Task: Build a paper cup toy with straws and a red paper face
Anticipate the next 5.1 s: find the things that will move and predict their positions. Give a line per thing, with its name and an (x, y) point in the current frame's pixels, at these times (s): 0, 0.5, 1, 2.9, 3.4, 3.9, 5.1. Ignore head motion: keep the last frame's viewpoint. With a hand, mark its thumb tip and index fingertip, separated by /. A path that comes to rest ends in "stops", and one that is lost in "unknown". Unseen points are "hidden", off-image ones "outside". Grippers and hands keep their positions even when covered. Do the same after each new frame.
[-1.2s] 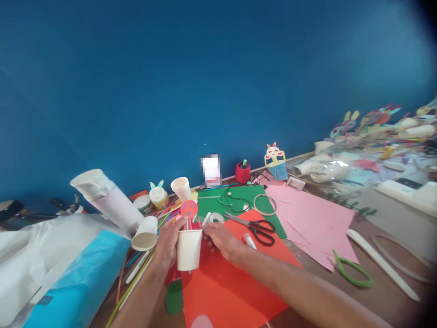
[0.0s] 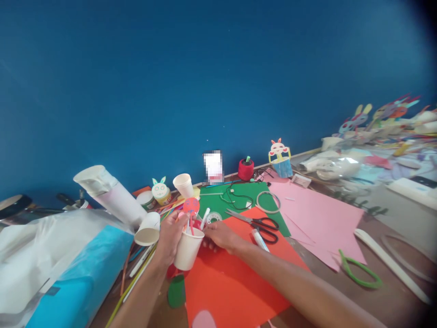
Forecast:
white paper cup toy with straw arms and red face: (188, 244) (189, 246) (189, 246) hidden (181, 237) (182, 240) (183, 235)
right hand: (203, 233)/(203, 242) (213, 251)/(214, 259) (239, 214)/(239, 219) (198, 240)/(198, 239) (208, 254)/(197, 243) unknown

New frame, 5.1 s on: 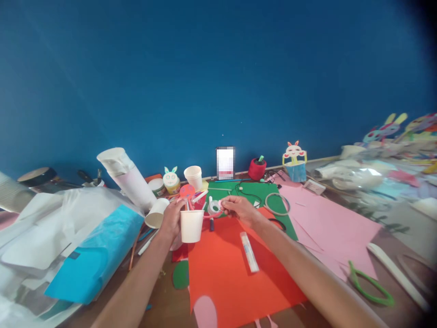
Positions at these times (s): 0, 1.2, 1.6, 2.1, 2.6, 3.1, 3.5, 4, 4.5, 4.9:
left hand: (189, 200)/(188, 201) (188, 199)/(187, 202) (188, 200)/(185, 203) (188, 199)/(187, 202) (188, 200)/(187, 203) (188, 200)/(186, 204) (190, 201)/(188, 201) (191, 201)/(190, 200) (188, 198)/(188, 200) (181, 193)/(188, 197)
right hand: (223, 203)/(222, 207) (222, 204)/(224, 207) (219, 205)/(222, 208) (219, 205)/(221, 208) (217, 206)/(221, 205) (219, 205)/(222, 200) (215, 209)/(214, 200) (211, 211)/(206, 200) stops

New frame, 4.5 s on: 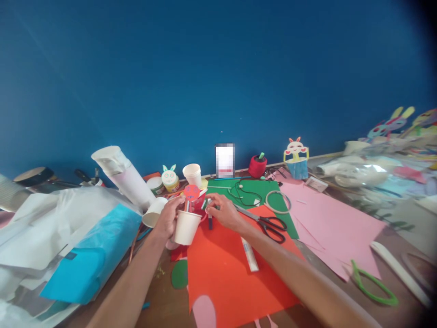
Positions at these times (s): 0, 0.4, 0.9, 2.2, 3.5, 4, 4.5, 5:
white paper cup toy with straw arms and red face: (187, 225) (187, 225) (187, 225) (194, 228) (205, 229) (212, 214) (203, 227) (197, 241)
left hand: (187, 197)/(187, 199) (180, 191)/(186, 196) (178, 191)/(186, 196) (181, 195)/(184, 198) (190, 206)/(191, 205) (188, 204)/(190, 201) unknown
right hand: (210, 208)/(204, 199) (210, 209)/(205, 199) (210, 208)/(206, 198) (214, 204)/(212, 195) (218, 199)/(214, 193) (225, 190)/(225, 189) (220, 200)/(220, 199) (218, 200)/(218, 198)

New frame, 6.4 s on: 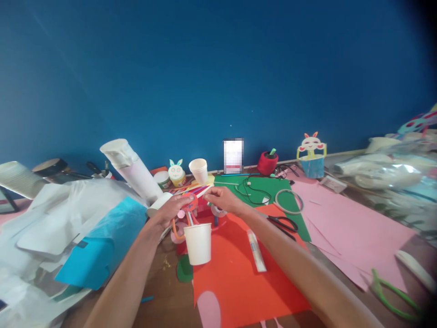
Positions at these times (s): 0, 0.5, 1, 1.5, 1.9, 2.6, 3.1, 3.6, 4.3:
white paper cup toy with straw arms and red face: (198, 241) (198, 242) (197, 243) (200, 244) (204, 243) (208, 243) (201, 244) (199, 246) (203, 251)
left hand: (196, 198)/(196, 206) (197, 203)/(195, 210) (197, 206)/(195, 211) (197, 208)/(193, 212) (201, 207)/(195, 213) (202, 212)/(195, 214) (198, 212)/(192, 215) (199, 212)/(192, 215) (201, 204)/(195, 213)
right hand: (205, 197)/(207, 202) (203, 207)/(202, 210) (203, 209)/(202, 212) (205, 211)/(202, 214) (207, 208)/(205, 211) (208, 208)/(207, 211) (210, 198)/(205, 198) (210, 200)/(202, 192) (205, 198)/(198, 185)

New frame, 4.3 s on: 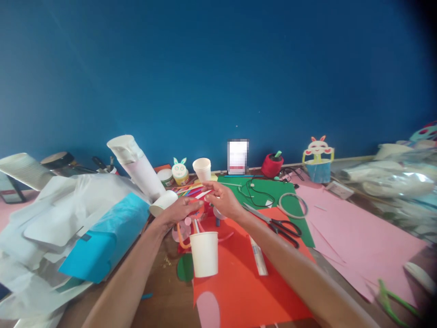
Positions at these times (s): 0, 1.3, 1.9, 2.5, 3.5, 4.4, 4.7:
left hand: (204, 203)/(197, 212) (204, 206)/(202, 211) (201, 207)/(201, 207) (202, 207)/(201, 206) (199, 213)/(204, 204) (197, 213)/(204, 202) (196, 211)/(203, 201)
right hand: (208, 197)/(202, 184) (208, 200)/(199, 188) (207, 202)/(197, 189) (206, 200)/(202, 193) (207, 204)/(204, 208) (204, 211)/(201, 215) (204, 210)/(202, 214)

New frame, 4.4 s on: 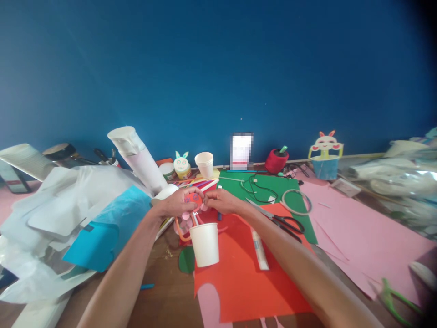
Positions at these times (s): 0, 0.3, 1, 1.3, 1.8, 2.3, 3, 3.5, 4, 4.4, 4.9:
white paper cup toy with straw arms and red face: (204, 241) (204, 239) (205, 239) (204, 239) (205, 239) (204, 239) (207, 234) (204, 227) (205, 219) stops
left hand: (198, 207)/(206, 196) (197, 205)/(205, 196) (199, 205)/(204, 198) (202, 207)/(205, 198) (201, 206)/(205, 198) (203, 207)/(206, 196) (203, 201)/(204, 198) (202, 196)/(199, 197) (197, 187)/(198, 191) (202, 191)/(201, 189) (203, 190)/(201, 190)
right hand: (205, 205)/(203, 209) (206, 204)/(204, 208) (204, 205)/(203, 209) (204, 205)/(203, 209) (205, 204)/(204, 209) (204, 207)/(205, 208) (207, 202)/(209, 204) (207, 196)/(209, 199) (212, 190)/(214, 192) stops

